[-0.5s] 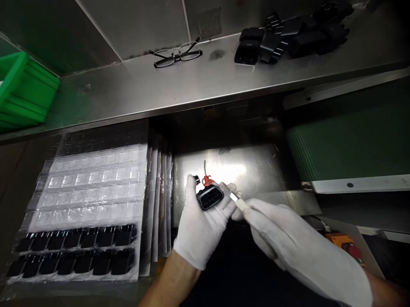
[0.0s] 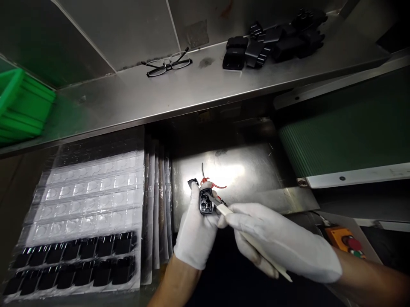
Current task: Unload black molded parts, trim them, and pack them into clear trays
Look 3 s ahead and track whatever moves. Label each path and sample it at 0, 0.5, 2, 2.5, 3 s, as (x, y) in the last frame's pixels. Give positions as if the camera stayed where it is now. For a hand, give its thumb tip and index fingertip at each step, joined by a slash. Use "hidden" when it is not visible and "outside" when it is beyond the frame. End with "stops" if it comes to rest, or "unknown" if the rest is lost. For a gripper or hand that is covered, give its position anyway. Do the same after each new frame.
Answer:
black molded plastic shell: (206, 201) (206, 202) hidden (211, 202) (186, 202)

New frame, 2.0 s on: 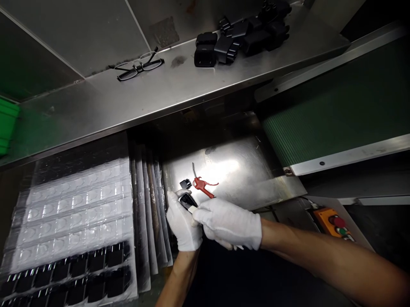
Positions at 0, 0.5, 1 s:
black molded plastic shell: hidden (198, 203) (180, 205)

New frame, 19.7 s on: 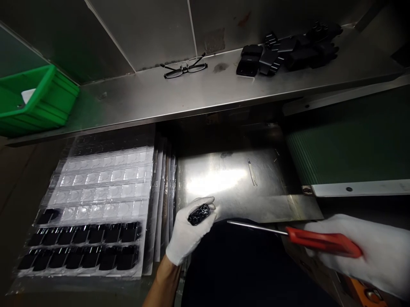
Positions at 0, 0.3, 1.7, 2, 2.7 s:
black molded plastic shell: (199, 214) (202, 218) (189, 208) (201, 208) (223, 225)
left hand: (218, 214)/(216, 201) (219, 218)/(219, 209) (201, 201)/(195, 199) (196, 193)/(202, 197) (214, 212)/(222, 213)

